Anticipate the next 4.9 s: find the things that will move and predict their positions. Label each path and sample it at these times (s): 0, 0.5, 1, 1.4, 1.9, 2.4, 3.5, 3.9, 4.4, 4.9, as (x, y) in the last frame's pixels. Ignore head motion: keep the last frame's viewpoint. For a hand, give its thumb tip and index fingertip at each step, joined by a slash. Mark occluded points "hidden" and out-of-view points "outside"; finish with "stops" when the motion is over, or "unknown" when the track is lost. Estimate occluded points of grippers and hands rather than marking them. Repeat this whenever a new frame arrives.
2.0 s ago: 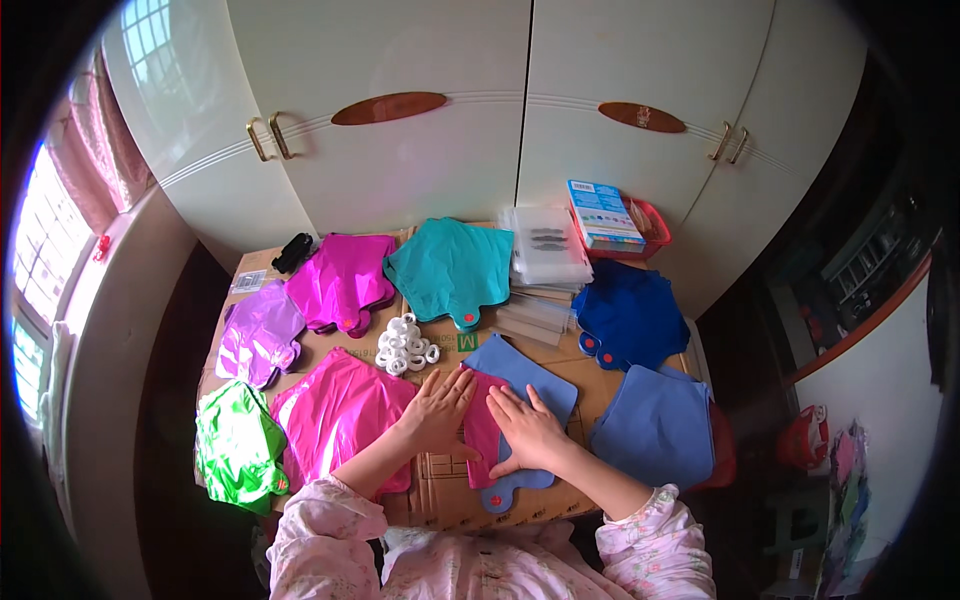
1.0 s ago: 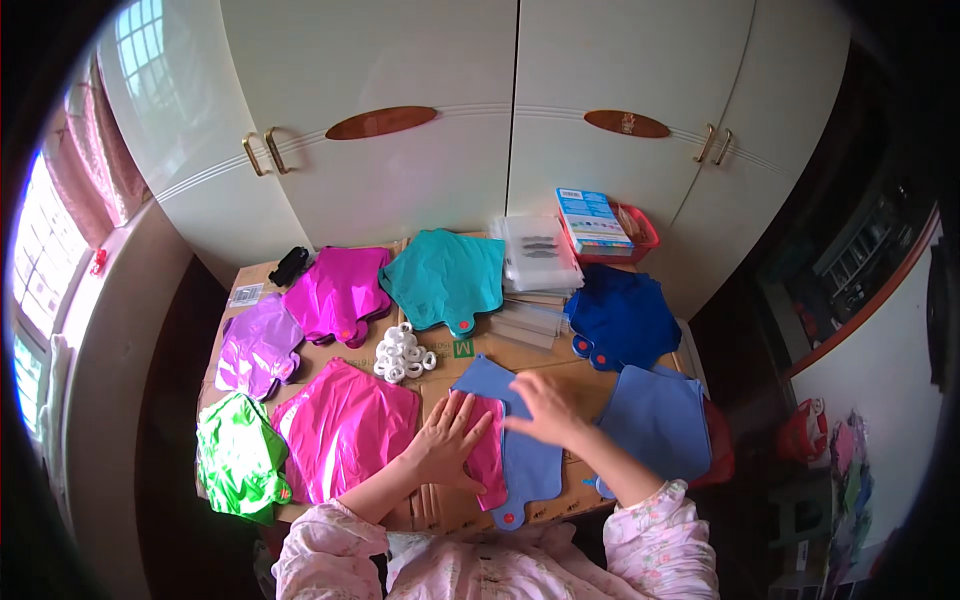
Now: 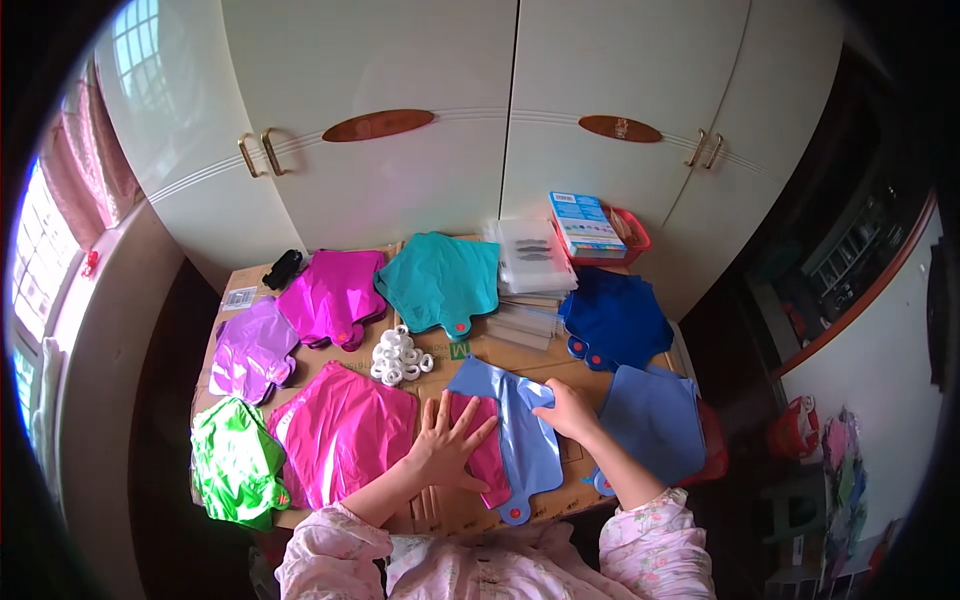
left hand: (486, 488)/(494, 418) (486, 489)/(494, 418) (485, 487)/(494, 417) (486, 488)/(495, 418) (486, 488)/(486, 421) (479, 429)/(471, 408) (467, 416)/(459, 409) stops
right hand: (533, 409)/(546, 391) (537, 434)/(555, 420) (514, 436)/(552, 384) (529, 454)/(544, 427) (495, 463)/(501, 431) (495, 464)/(497, 435) (489, 469)/(491, 446) (491, 474)/(493, 451) stops

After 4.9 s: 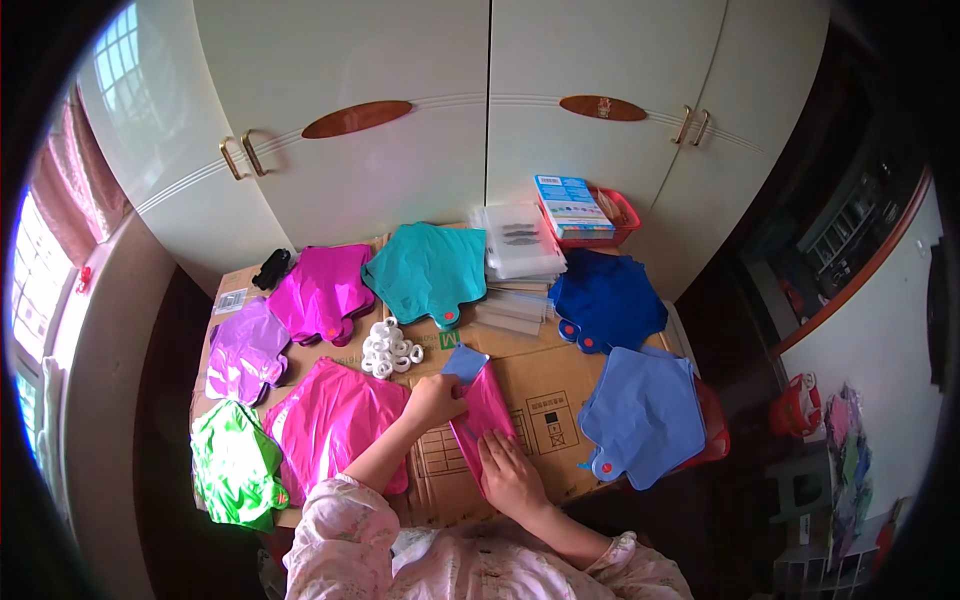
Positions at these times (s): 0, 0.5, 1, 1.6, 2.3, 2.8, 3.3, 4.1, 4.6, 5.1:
left hand: (464, 404)/(452, 397) (464, 404)/(452, 397) (463, 407)/(451, 400) (491, 434)/(511, 415) (483, 391)/(482, 354) (455, 400)/(445, 394) (497, 434)/(505, 420) (511, 442)/(509, 417) (492, 410)/(486, 378) (482, 385)/(480, 357)

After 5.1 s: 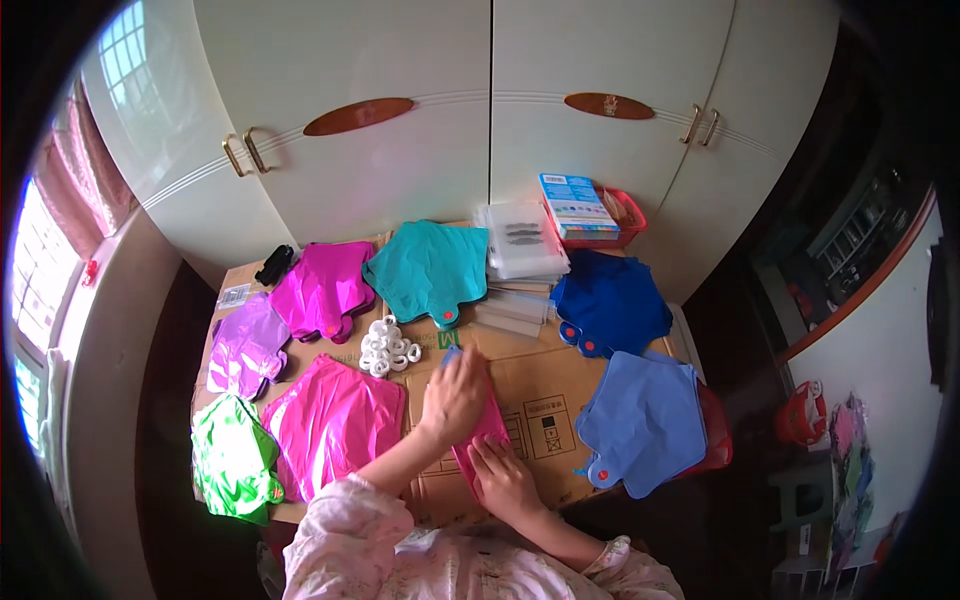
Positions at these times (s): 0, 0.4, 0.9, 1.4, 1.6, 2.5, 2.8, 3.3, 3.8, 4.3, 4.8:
left hand: (481, 387)/(479, 358) (496, 407)/(490, 374) (464, 368)/(452, 328) (443, 420)/(436, 390) (441, 400)/(427, 370) (481, 421)/(472, 379) (484, 421)/(474, 379) (484, 420)/(472, 379) (481, 420)/(478, 392) (450, 403)/(440, 397) (450, 409)/(444, 404)
right hand: (478, 472)/(475, 448) (478, 473)/(477, 452) (481, 469)/(475, 447) (481, 470)/(475, 448) (481, 469)/(475, 447) (502, 461)/(493, 440) (503, 419)/(496, 396) (529, 485)/(510, 439) (494, 454)/(491, 443) (497, 455)/(489, 439) (483, 461)/(479, 439)

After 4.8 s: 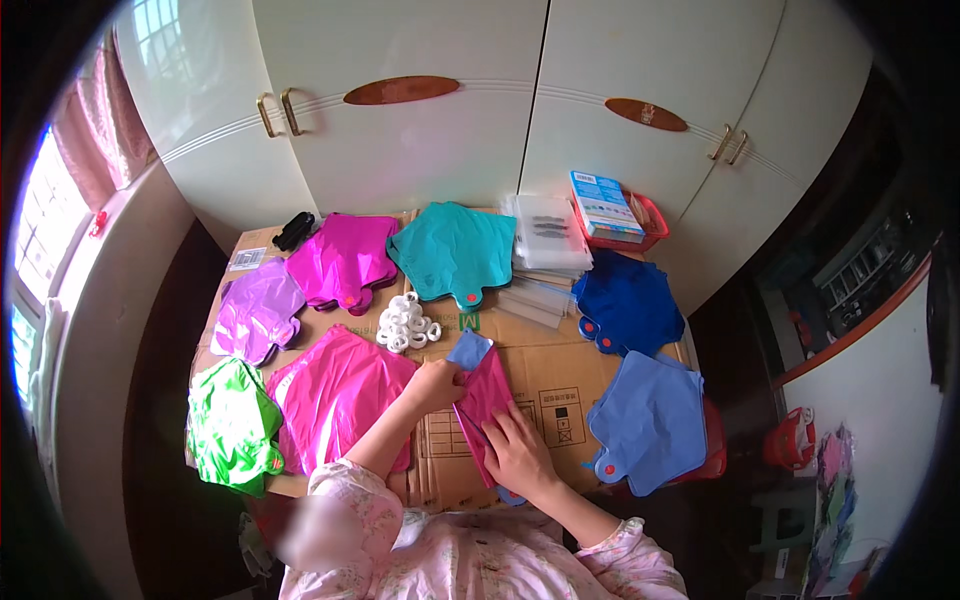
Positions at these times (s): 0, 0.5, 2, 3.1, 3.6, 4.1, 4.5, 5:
pink and blue foil balloon stack: (485, 411) (486, 410) (485, 415) (485, 408) (485, 413) (486, 419) (489, 434) (487, 428)
left hand: (461, 392)/(455, 386) (462, 398)/(455, 389) (491, 376)/(487, 339) (471, 424)/(453, 413) (473, 425)/(453, 419) (474, 427)/(460, 418) stops
right hand: (492, 446)/(489, 424) (494, 451)/(489, 427) (490, 454)/(489, 425) (483, 459)/(483, 433) (502, 440)/(494, 432) (504, 443)/(505, 424) stops

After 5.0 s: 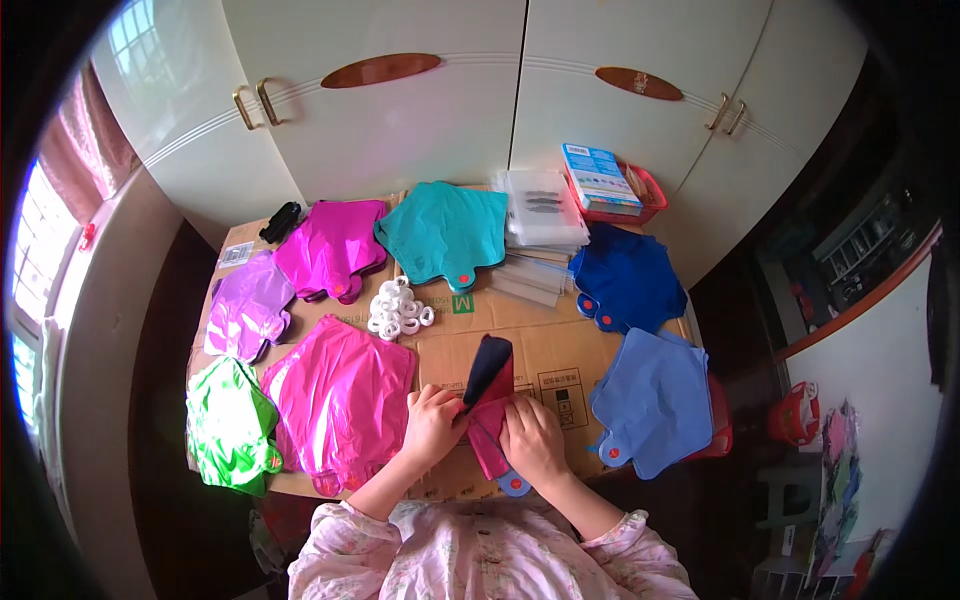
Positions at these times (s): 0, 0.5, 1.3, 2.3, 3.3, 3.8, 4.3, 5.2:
pink and blue foil balloon stack: (486, 414) (504, 433) (511, 441) (508, 442) (504, 452) (500, 473) (494, 457) (489, 448)
left hand: (468, 416)/(461, 409) (464, 429)/(476, 410) (457, 443)/(475, 413) (466, 461)/(484, 434) (474, 498)/(481, 470) (465, 502)/(471, 492) (452, 450)/(450, 450) (450, 434)/(452, 434)
right hand: (508, 423)/(510, 403) (504, 439)/(508, 409) (525, 440)/(520, 408) (515, 411)/(498, 404) (519, 451)/(493, 440) (517, 499)/(491, 466) (529, 461)/(520, 451) (512, 442)/(520, 432)

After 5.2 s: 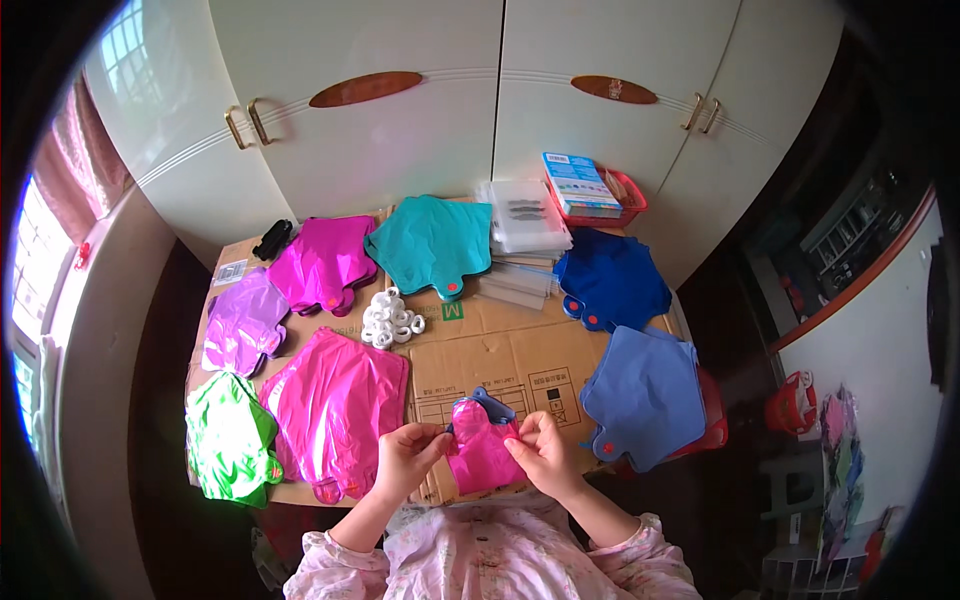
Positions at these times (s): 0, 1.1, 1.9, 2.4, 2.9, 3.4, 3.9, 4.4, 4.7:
pink and blue foil balloon stack: (485, 449) (487, 436) (488, 425) (489, 426) (488, 432) (494, 439) stops
left hand: (445, 437)/(447, 437) (457, 425)/(459, 423) (458, 416)/(458, 413) (460, 413)/(459, 411) (458, 417)/(453, 409) (459, 422)/(466, 407) (469, 446)/(470, 437) (468, 452)/(472, 436) (464, 459)/(472, 436)
right hand: (507, 441)/(514, 431) (508, 419)/(518, 434) (514, 393)/(509, 388) (511, 401)/(513, 395) (510, 402)/(506, 391) (513, 407)/(511, 404) (507, 413)/(499, 400) (503, 427)/(498, 415) (506, 429)/(496, 417)

